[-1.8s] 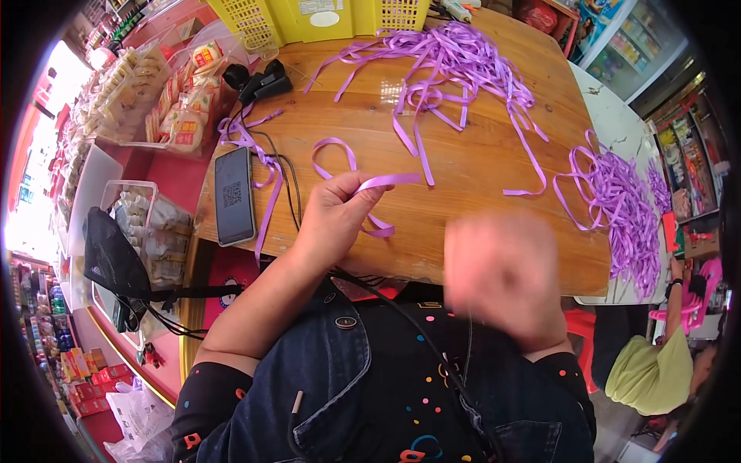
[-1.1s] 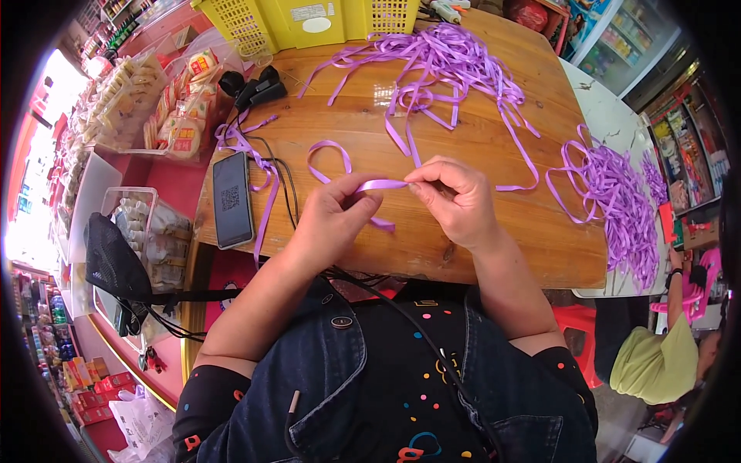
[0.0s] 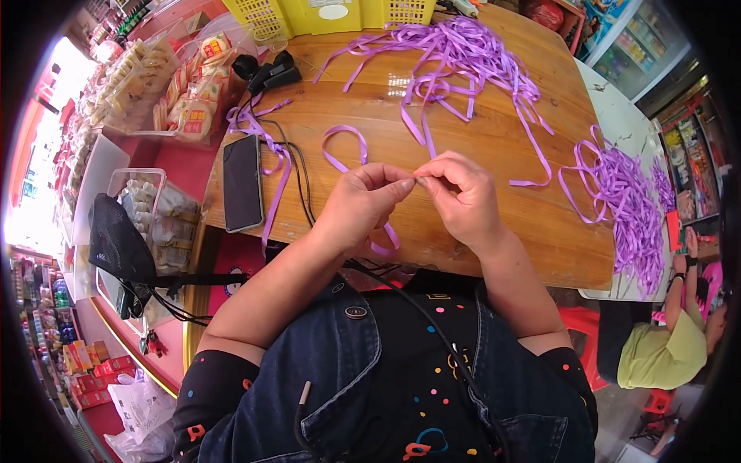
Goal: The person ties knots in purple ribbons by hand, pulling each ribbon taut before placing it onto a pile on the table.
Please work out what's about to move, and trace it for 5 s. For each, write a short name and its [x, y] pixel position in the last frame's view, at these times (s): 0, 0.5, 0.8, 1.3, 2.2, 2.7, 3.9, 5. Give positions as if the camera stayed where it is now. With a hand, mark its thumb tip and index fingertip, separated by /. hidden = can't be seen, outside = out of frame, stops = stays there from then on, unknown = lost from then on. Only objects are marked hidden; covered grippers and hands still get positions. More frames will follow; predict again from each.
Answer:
left hand: [409, 179]/[410, 184] [410, 179]/[407, 184] [415, 187]/[414, 190] [421, 195]/[420, 189] [407, 179]/[406, 184] [406, 180]/[406, 172] [407, 186]/[404, 180] [403, 176]/[400, 171]
right hand: [424, 178]/[422, 174] [420, 181]/[424, 182] [419, 184]/[429, 189] [423, 176]/[440, 196] [420, 181]/[420, 177] stops

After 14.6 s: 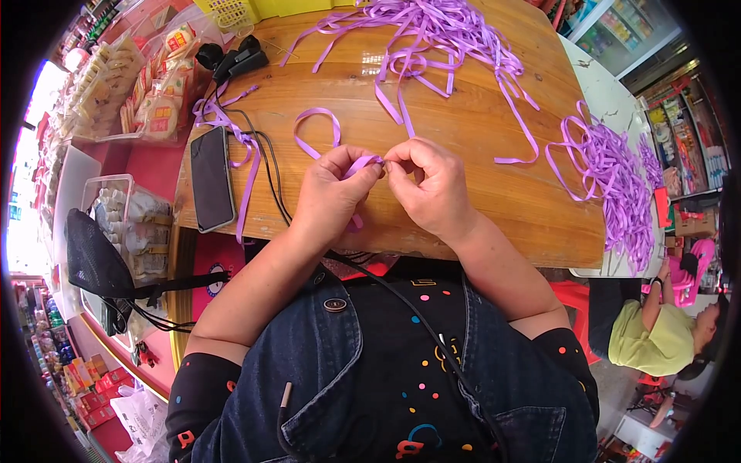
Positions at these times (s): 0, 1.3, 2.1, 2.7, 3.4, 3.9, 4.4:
purple ribbon: [337, 135] [339, 133] [399, 153] [412, 158] [360, 171] [302, 159] [292, 167]
left hand: [377, 164]/[374, 165] [376, 157]/[375, 163] [181, 84]/[190, 80] [405, 183]/[399, 137] [340, 155]/[335, 130] [411, 220]/[409, 213] [417, 240]/[420, 231]
right hand: [393, 162]/[392, 161] [393, 166]/[391, 163] [437, 168]/[419, 167] [432, 174]/[424, 168] [485, 180]/[478, 175] [444, 218]/[438, 216] [439, 235]/[429, 230]

